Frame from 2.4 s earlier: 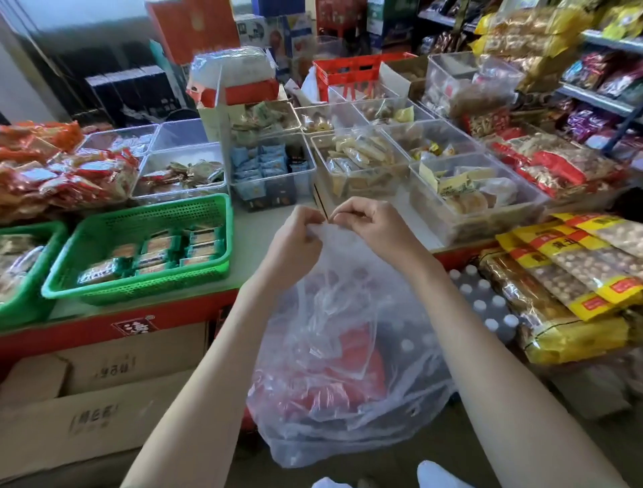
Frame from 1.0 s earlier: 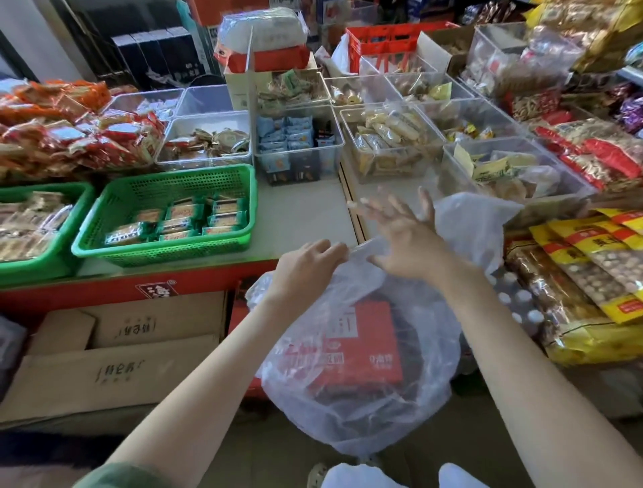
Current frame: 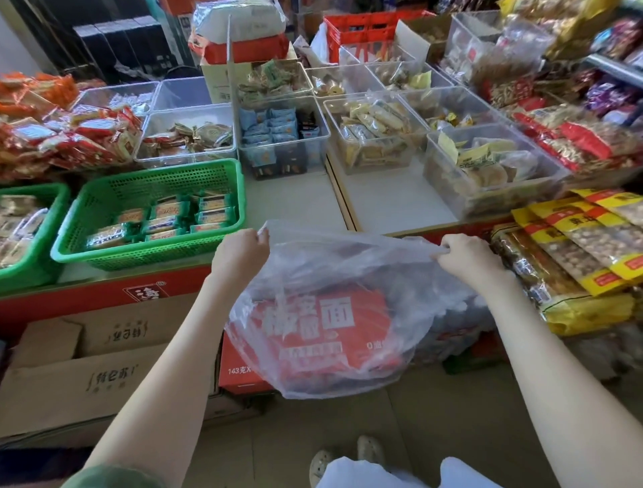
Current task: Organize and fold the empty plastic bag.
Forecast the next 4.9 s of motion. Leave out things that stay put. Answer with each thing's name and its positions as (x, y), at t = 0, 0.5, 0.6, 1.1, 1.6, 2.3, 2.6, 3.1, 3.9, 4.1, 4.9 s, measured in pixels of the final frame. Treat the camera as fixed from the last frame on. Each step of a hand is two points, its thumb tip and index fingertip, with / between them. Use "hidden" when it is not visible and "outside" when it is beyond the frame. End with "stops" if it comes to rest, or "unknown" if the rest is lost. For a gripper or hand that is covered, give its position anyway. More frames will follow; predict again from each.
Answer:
translucent white plastic bag: (342, 302) (324, 338) (322, 342) (295, 316) (247, 294) (254, 323) (282, 312) (258, 330) (283, 306) (265, 304) (288, 294)
left hand: (262, 225)/(254, 253) (352, 279)/(347, 287) (341, 301)/(338, 295) (238, 245)/(239, 240) (207, 243)/(217, 242) (282, 291)/(246, 235) (253, 297)/(250, 272) (306, 282)/(272, 263) (230, 328)/(239, 308) (252, 297)/(252, 290) (248, 322)/(258, 312)
right hand: (437, 252)/(449, 261) (345, 262)/(323, 275) (337, 269)/(309, 273) (315, 356)/(328, 258) (293, 346)/(277, 297) (293, 243)/(289, 242) (320, 257)/(309, 239) (319, 258)/(297, 242) (364, 262)/(344, 248) (305, 319)/(287, 245) (333, 298)/(302, 284)

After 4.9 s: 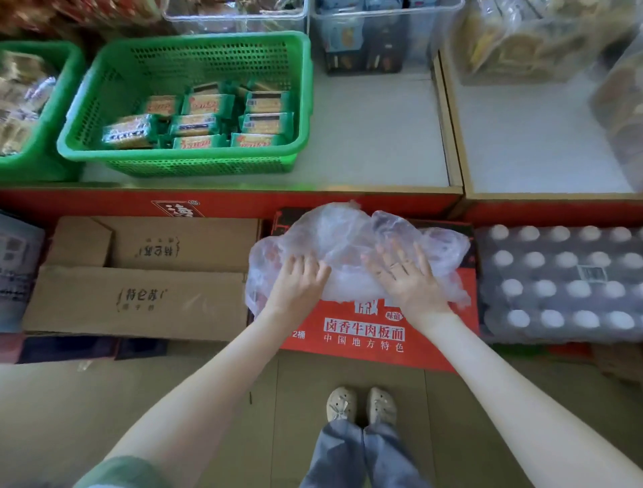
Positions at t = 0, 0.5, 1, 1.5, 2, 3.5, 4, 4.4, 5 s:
translucent white plastic bag: (350, 257) (355, 270) (357, 274) (352, 274) (334, 261) (315, 243) (318, 255) (303, 259) (302, 267)
left hand: (293, 281)/(308, 270) (363, 289)/(341, 258) (359, 318)/(354, 266) (327, 281)/(322, 266) (373, 263)/(377, 232) (388, 317)/(395, 288) (339, 325)/(356, 303) (323, 339)/(328, 312) (328, 343)/(317, 303)
right hand: (411, 276)/(373, 248) (362, 315)/(363, 278) (381, 306)/(398, 257) (418, 280)/(400, 269) (402, 250)/(412, 252) (414, 330)/(422, 265) (360, 315)/(357, 300) (335, 338)/(327, 298) (329, 301)/(330, 280)

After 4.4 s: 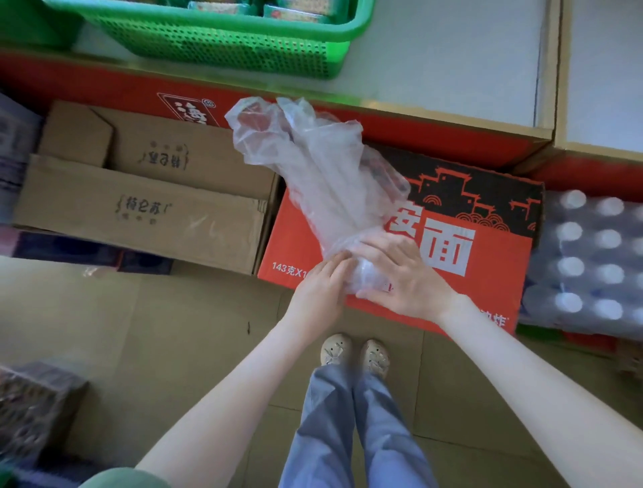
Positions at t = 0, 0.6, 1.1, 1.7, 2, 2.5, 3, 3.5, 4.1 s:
translucent white plastic bag: (332, 191) (328, 202) (329, 217) (325, 212) (323, 220) (327, 206) (329, 204) (390, 175) (493, 56)
left hand: (340, 287)/(350, 259) (344, 293)/(340, 247) (328, 247)/(324, 235) (325, 273)/(322, 234) (333, 245)/(319, 226) (328, 215)/(314, 194) (325, 237)/(321, 194) (373, 169)/(354, 147) (457, 83)/(491, 8)
right hand: (357, 289)/(355, 242) (353, 246)/(358, 223) (354, 260)/(349, 234) (343, 286)/(333, 219) (353, 256)/(336, 204) (348, 219)/(331, 187) (343, 229)/(337, 179) (417, 178)/(406, 142) (506, 61)/(518, 23)

